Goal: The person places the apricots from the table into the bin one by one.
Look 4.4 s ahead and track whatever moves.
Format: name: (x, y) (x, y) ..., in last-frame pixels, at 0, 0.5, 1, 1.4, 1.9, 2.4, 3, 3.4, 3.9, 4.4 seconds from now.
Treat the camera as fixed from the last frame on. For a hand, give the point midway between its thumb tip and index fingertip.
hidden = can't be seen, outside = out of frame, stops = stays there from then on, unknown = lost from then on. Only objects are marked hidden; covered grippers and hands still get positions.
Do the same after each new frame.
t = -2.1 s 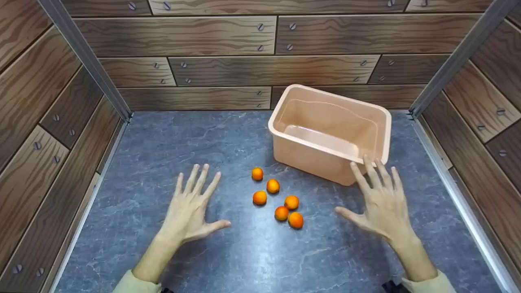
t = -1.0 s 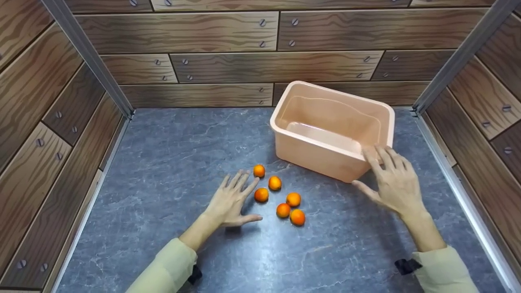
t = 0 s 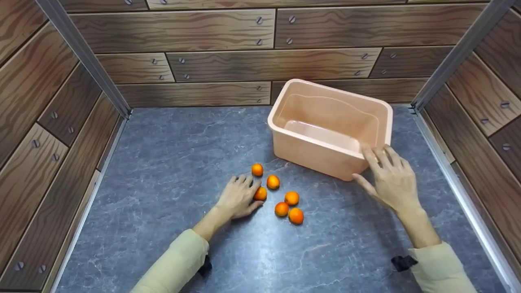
orange apricot: (260, 194) (260, 193) (262, 182) (265, 172) (277, 159) (290, 142) (304, 126) (312, 124) (313, 122) (306, 122)
left hand: (269, 194) (268, 196) (270, 185) (272, 176) (284, 164) (298, 145) (310, 132) (317, 130) stops

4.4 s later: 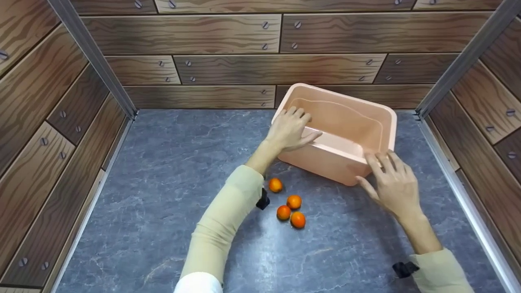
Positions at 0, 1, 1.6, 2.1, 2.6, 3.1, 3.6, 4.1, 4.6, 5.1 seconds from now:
orange apricot: (310, 126) (295, 125) stops
orange apricot: (260, 173) (260, 173) (260, 173) (260, 173) (260, 173) (260, 173) (261, 172) (260, 166) (263, 157) (275, 149)
left hand: (320, 133) (300, 152) (279, 165) (272, 175) (270, 176) (269, 176) (269, 175) (268, 169) (271, 161) (282, 153)

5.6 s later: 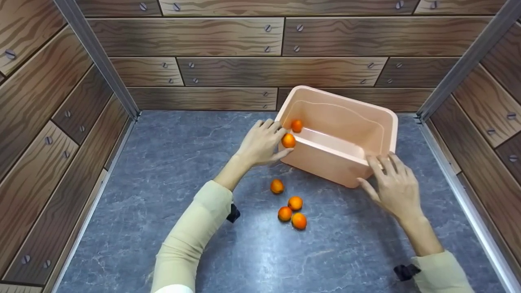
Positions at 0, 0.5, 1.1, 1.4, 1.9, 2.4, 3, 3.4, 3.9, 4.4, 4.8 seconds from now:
orange apricot: (288, 141) (300, 133) (308, 125) (309, 126) hidden hidden hidden hidden hidden hidden hidden
left hand: (295, 145) (307, 138) (313, 131) (315, 131) (314, 132) (309, 140) (302, 156) (294, 169) (291, 182) (287, 189) (286, 189)

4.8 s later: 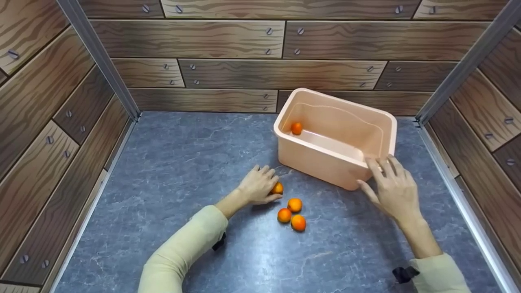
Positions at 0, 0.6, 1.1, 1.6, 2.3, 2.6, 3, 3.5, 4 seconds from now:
orange apricot: (278, 189) (276, 189) (278, 186) (284, 178) (297, 162) (303, 152) (305, 141) (304, 132) (306, 130)
left hand: (285, 191) (283, 192) (285, 189) (290, 181) (302, 166) (308, 157) (310, 146) (310, 137) (312, 134)

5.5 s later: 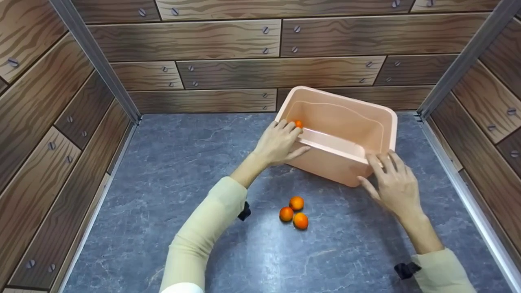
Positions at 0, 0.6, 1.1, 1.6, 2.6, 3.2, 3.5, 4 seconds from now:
left hand: (310, 146) (309, 165) (303, 184) (299, 202) (293, 216) stops

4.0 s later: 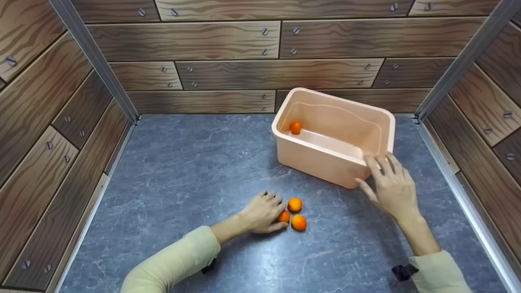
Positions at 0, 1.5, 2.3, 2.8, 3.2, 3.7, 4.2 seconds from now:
orange apricot: (283, 216) (300, 168) (309, 142) (311, 135) (309, 132) hidden hidden
left hand: (292, 217) (306, 171) (316, 146) (318, 140) (317, 137) (315, 136) (320, 140)

